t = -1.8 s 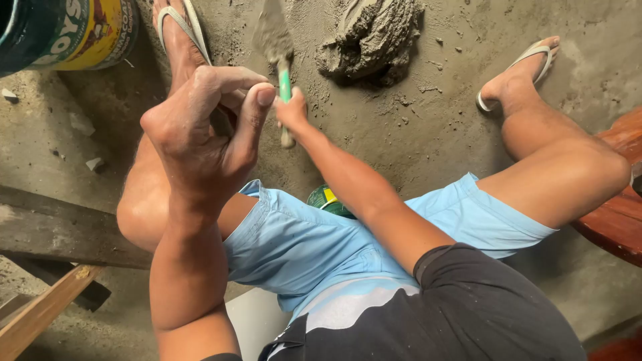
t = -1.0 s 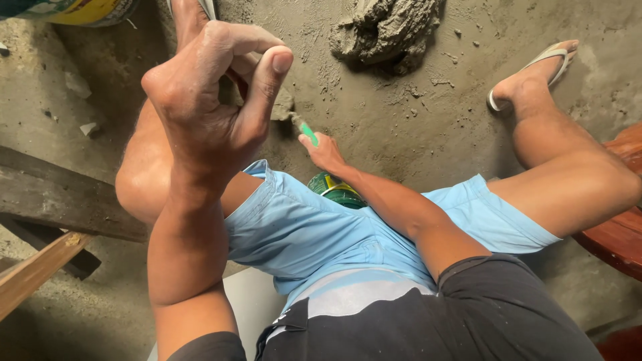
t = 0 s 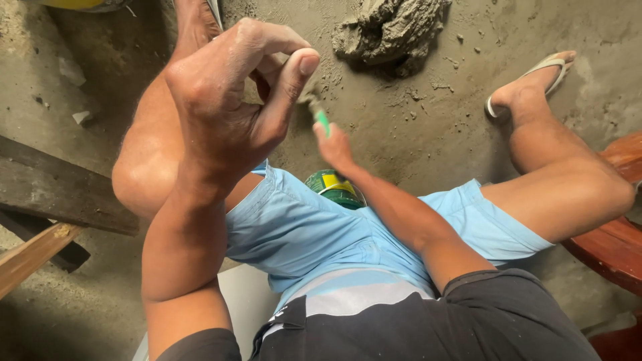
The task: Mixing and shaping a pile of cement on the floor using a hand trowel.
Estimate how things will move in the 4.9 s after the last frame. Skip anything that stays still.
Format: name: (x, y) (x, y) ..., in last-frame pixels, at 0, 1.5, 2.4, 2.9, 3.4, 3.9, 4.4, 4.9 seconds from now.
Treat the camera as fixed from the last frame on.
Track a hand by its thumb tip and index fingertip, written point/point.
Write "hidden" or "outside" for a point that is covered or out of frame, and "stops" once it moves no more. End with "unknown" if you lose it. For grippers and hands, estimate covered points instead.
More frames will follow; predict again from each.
hand trowel with green handle: (314, 104) (369, 75) (442, 62) (433, 133) (405, 76) (382, 69) (456, 88) (438, 34)
lump of wet grey cement: (389, 32) (409, 34) (435, 51) (474, 60) (447, 52) (454, 40) (462, 13) outside
left hand: (306, 43)/(300, 64) (350, 41)/(330, 66) (361, 60)/(336, 80) (367, 66)/(347, 78) (359, 66)/(339, 78) (361, 74)/(343, 83) (345, 59)/(331, 66) (367, 68)/(352, 76)
right hand: (318, 123)/(324, 137) (372, 97)/(381, 110) (415, 84)/(422, 86) (410, 153)/(418, 151) (378, 93)/(386, 99) (364, 114)/(389, 86) (436, 97)/(430, 102) (428, 77)/(433, 68)

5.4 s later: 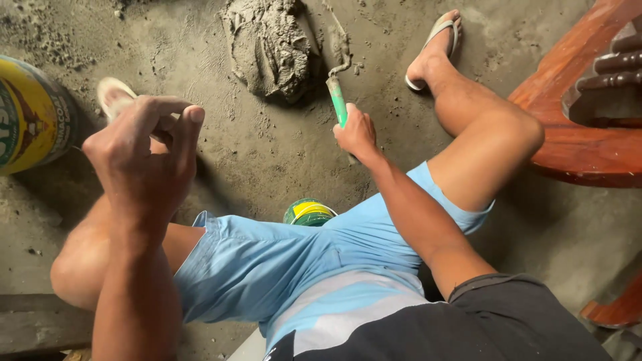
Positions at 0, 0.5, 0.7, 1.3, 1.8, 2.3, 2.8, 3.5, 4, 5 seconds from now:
hand trowel with green handle: (333, 80) (328, 74) (328, 74) (360, 89) (379, 111) (383, 72) (353, 92) (304, 75) (295, 88) (299, 112)
lump of wet grey cement: (269, 48) (269, 48) (269, 48) (269, 48) (269, 48) (269, 48) (269, 48) (259, 43) (258, 29) (263, 37)
left hand: (196, 102)/(189, 119) (202, 42)/(192, 65) (201, 17)/(191, 46) (241, 45)/(230, 65) (209, 21)/(209, 38) (168, 39)/(172, 54) (208, 38)/(208, 49) (171, 49)/(175, 63) (198, 43)/(200, 59) (223, 33)/(219, 55)
right hand: (341, 126)/(347, 121) (334, 121)/(342, 115) (340, 117)/(349, 110) (353, 121)/(354, 135) (355, 146)/(365, 148) (372, 118)/(375, 113) (329, 141)/(341, 133) (277, 118)/(284, 115) (307, 145)/(312, 132) (322, 158)/(322, 151)

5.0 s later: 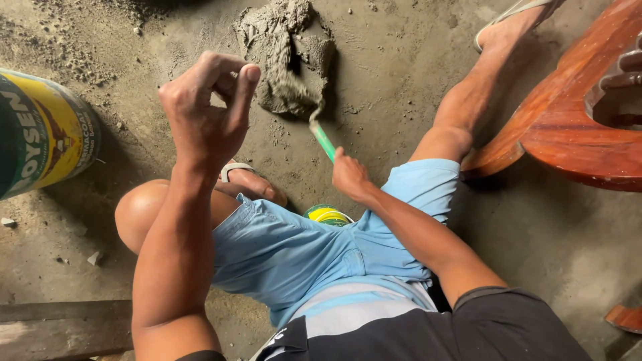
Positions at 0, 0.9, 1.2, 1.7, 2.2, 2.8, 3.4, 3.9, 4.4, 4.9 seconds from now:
hand trowel with green handle: (315, 123) (283, 119) (325, 79) (275, 88) (327, 83) (300, 78) (283, 112) (310, 51) (254, 110) (288, 121)
lump of wet grey cement: (285, 58) (270, 62) (263, 64) (274, 61) (262, 69) (263, 65) (251, 70) (263, 69) (270, 77) (257, 101)
left hand: (253, 65)/(248, 85) (231, 66)/(227, 85) (226, 80)/(222, 95) (235, 72)/(230, 90) (190, 74)/(191, 95) (201, 74)/(202, 92) (161, 91)/(166, 111) (155, 86)/(158, 105) (187, 71)/(187, 95) (160, 85)/(157, 119)
right hand: (340, 168)/(339, 161) (318, 161)/(316, 156) (339, 132)/(345, 123) (291, 137)/(296, 124) (342, 136)/(346, 129) (311, 127)/(312, 120) (308, 154)/(311, 146) (330, 99)/(331, 92) (287, 141)/(285, 142) (319, 166)/(322, 156)

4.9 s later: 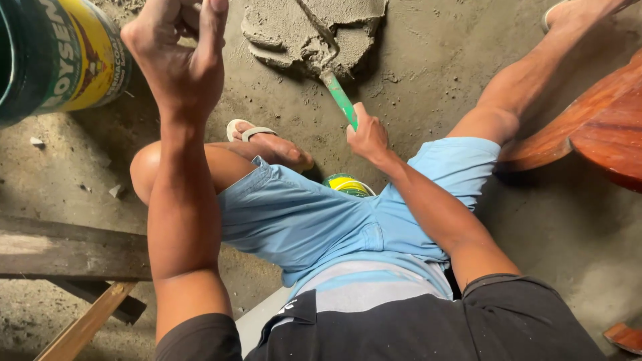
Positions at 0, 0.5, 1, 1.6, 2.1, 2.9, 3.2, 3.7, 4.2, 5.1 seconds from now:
hand trowel with green handle: (327, 74) (291, 90) (357, 31) (351, 108) (378, 54) (418, 41) (364, 19) (396, 64) (367, 73) (401, 18)
lump of wet grey cement: (313, 30) (321, 30) (302, 31) (317, 28) (315, 28) (330, 11) (339, 7) (353, 7) (352, 17) (352, 9)
left hand: outside/(205, 32) outside/(194, 33) outside/(177, 42) outside/(219, 28) outside/(201, 33) outside/(227, 15) outside/(250, 5) outside/(243, 13) outside/(250, 7) outside/(248, 18)
right hand: (351, 128)/(356, 118) (306, 119)/(315, 127) (366, 62)/(358, 81) (379, 132)/(397, 129) (397, 84)/(412, 93) (421, 65)/(408, 86) (375, 42)/(370, 70) (405, 91)/(393, 120) (374, 98)/(362, 126) (408, 39)/(401, 64)

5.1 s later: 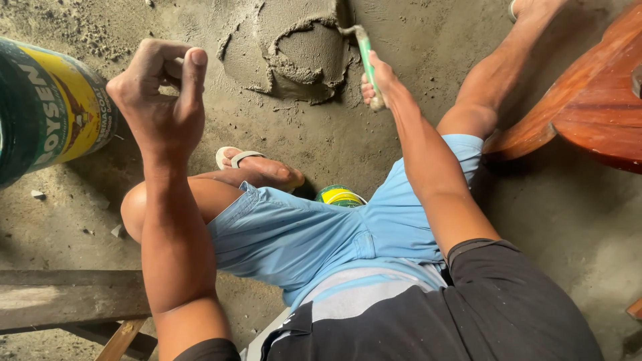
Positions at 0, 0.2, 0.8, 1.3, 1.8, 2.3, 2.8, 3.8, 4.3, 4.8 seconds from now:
hand trowel with green handle: (360, 35) (330, 42) (399, 38) (378, 23) (412, 52) (407, 43) (406, 63) (424, 51) (389, 56) (368, 54)
left hand: (198, 47)/(193, 71) (224, 32)/(218, 55) (206, 44)/(199, 68) (235, 29)/(224, 51) (231, 39)/(221, 58) (223, 44)/(214, 62) (234, 45)/(223, 62) (216, 43)/(211, 64) (221, 42)/(213, 63) (246, 28)/(232, 48)
right hand: (371, 53)/(368, 78) (346, 59)/(349, 90) (413, 60)/(403, 86) (393, 42)/(388, 70) (421, 72)/(408, 96) (417, 63)/(405, 86) (415, 84)/(401, 110) (416, 79)/(420, 92) (390, 87)/(398, 97) (374, 83)/(386, 91)

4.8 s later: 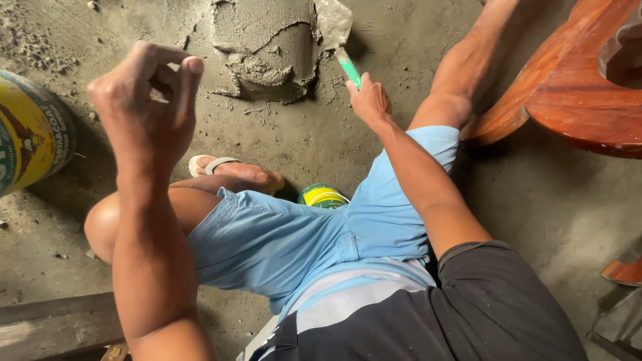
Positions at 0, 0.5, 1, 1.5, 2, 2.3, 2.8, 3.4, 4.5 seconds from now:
hand trowel with green handle: (340, 52) (362, 34) (381, 97) (326, 69) (318, 43) (328, 23) (333, 37) (339, 30) (340, 45)
left hand: (198, 57)/(187, 75) (194, 54)/(185, 75) (176, 73)/(164, 85) (134, 90)/(144, 99) (130, 87)/(136, 96) (138, 86)/(145, 94) (134, 87)/(142, 94) (144, 86)/(146, 93) (154, 88)/(151, 96)
right hand: (349, 82)/(362, 89) (363, 64)/(367, 73) (365, 117)/(365, 128) (327, 117)/(334, 116) (318, 95)/(325, 104) (328, 87)/(338, 97) (330, 87)/(339, 102) (337, 80)/(332, 106) (332, 88)/(334, 90)

